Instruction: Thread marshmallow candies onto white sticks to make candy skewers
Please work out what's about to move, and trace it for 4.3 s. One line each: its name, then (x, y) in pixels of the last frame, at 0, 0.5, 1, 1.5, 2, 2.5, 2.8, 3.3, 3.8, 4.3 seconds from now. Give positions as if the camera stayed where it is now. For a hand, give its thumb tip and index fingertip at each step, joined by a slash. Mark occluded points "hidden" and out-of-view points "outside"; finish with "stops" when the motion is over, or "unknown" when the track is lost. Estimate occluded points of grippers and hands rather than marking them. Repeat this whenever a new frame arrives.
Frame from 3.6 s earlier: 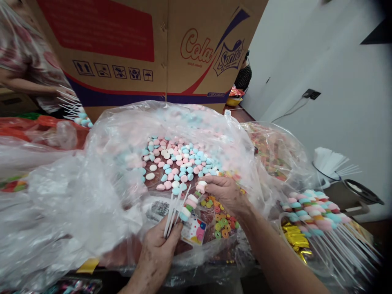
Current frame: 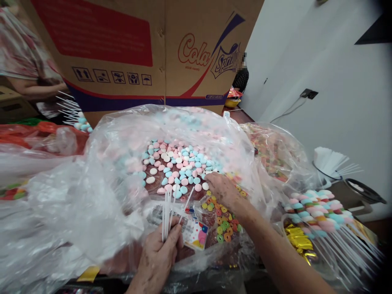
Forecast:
bunch of white sticks: (167, 216) (168, 215) (168, 215) (169, 216) (171, 216) (171, 217) (171, 217) (171, 217) (172, 217) (179, 214)
small white marshmallow: (205, 186) (204, 181) (196, 188) (207, 179) (202, 187) (205, 181) (197, 191) (199, 189) (197, 188) hidden
left hand: (184, 224)/(183, 225) (184, 224)/(184, 225) (184, 224)/(183, 225) (184, 225)/(184, 226) (185, 225)/(184, 226) (184, 225)/(186, 232) (183, 225)/(185, 228) (184, 225)/(185, 226) (184, 226)/(184, 226) (186, 227)/(188, 231)
right hand: (211, 184)/(206, 188) (207, 185)/(203, 183) (201, 189)/(195, 191) (208, 182)/(206, 183) (202, 190)/(197, 190) (207, 182)/(199, 179) (202, 190)/(198, 193) (202, 189)/(198, 190) (200, 191)/(196, 193) (205, 183)/(203, 179)

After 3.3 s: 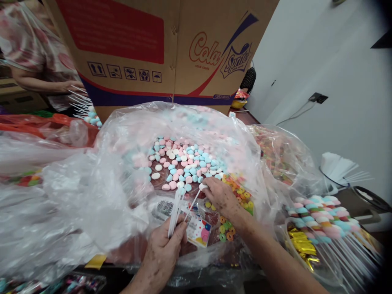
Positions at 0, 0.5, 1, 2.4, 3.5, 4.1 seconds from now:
bunch of white sticks: (175, 212) (176, 212) (183, 211) (178, 210) stops
pink and white marshmallow: hidden hidden (210, 184) (187, 210) stops
left hand: (188, 221)/(188, 222) (188, 222)/(188, 222) (190, 223)/(192, 228) (186, 223)/(185, 234) (187, 223)/(188, 223) (186, 223)/(187, 222)
right hand: (205, 187)/(201, 188) (204, 189)/(200, 191) (211, 181)/(208, 177) (193, 209)/(183, 203) (229, 186)/(228, 190) (214, 198)/(217, 207)

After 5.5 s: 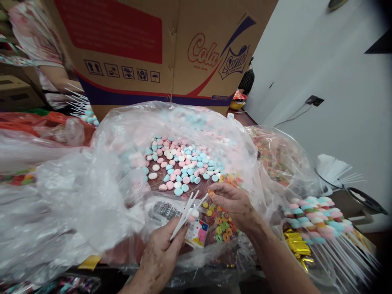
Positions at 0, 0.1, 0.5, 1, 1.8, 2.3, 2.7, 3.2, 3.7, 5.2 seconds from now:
bunch of white sticks: (184, 216) (184, 215) (181, 213) (179, 214) (176, 215) stops
left hand: (187, 226)/(190, 235) (187, 226)/(192, 232) (186, 225)/(187, 236) (184, 226)/(186, 228) (184, 227)/(185, 230) (186, 226)/(187, 223) stops
right hand: (212, 195)/(211, 191) (212, 195)/(211, 191) (214, 191)/(211, 189) (228, 196)/(224, 198) (226, 195)/(221, 197) (218, 188)/(212, 189) (214, 189)/(210, 192) (205, 204)/(199, 203) (227, 188)/(224, 191) (225, 190)/(222, 188)

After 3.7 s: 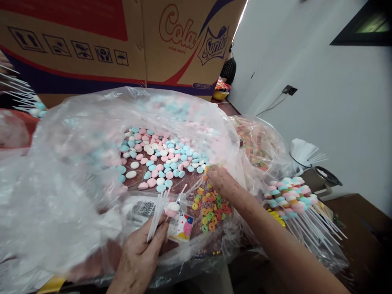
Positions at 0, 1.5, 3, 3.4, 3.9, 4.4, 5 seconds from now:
right hand: (212, 178)/(208, 182) (208, 182)/(205, 180) (212, 195)/(206, 186) (202, 203)/(200, 209) (201, 195)/(198, 200) (212, 183)/(210, 183) (205, 187)/(209, 190)

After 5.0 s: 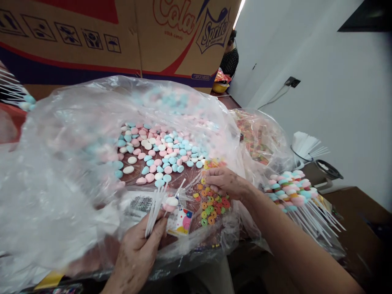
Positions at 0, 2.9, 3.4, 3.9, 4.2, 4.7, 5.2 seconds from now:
bunch of white sticks: (155, 211) hidden hidden (148, 204) (146, 208) (148, 212) (145, 206)
single white skewer stick: (176, 194) hidden hidden (169, 190) (173, 193) (175, 196) (172, 192)

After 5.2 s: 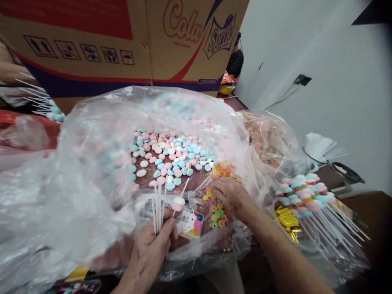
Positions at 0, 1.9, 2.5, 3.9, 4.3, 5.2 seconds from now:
bunch of white sticks: (157, 208) hidden (158, 207) (182, 212) (181, 209) (168, 209)
single white skewer stick: (182, 194) hidden (180, 193) (196, 200) (196, 199) (188, 192)
pink and white marshmallow: (178, 204) hidden (177, 203) (191, 209) (191, 209) (182, 206)
yellow gummy ring: hidden hidden hidden (205, 185) (204, 185) (186, 197)
right hand: (214, 188)/(214, 194) (159, 141)/(158, 141) (226, 187)/(223, 191) (205, 190)/(204, 183) (205, 190)/(203, 187) (208, 167)/(202, 168)

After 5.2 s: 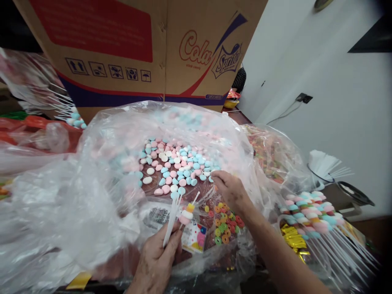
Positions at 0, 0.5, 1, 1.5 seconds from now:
blue marshmallow: (211, 178) (209, 175) (202, 192) (201, 189)
right hand: (213, 179)/(207, 179) (209, 179)/(202, 175) (206, 190)/(206, 195) (205, 187)/(202, 187)

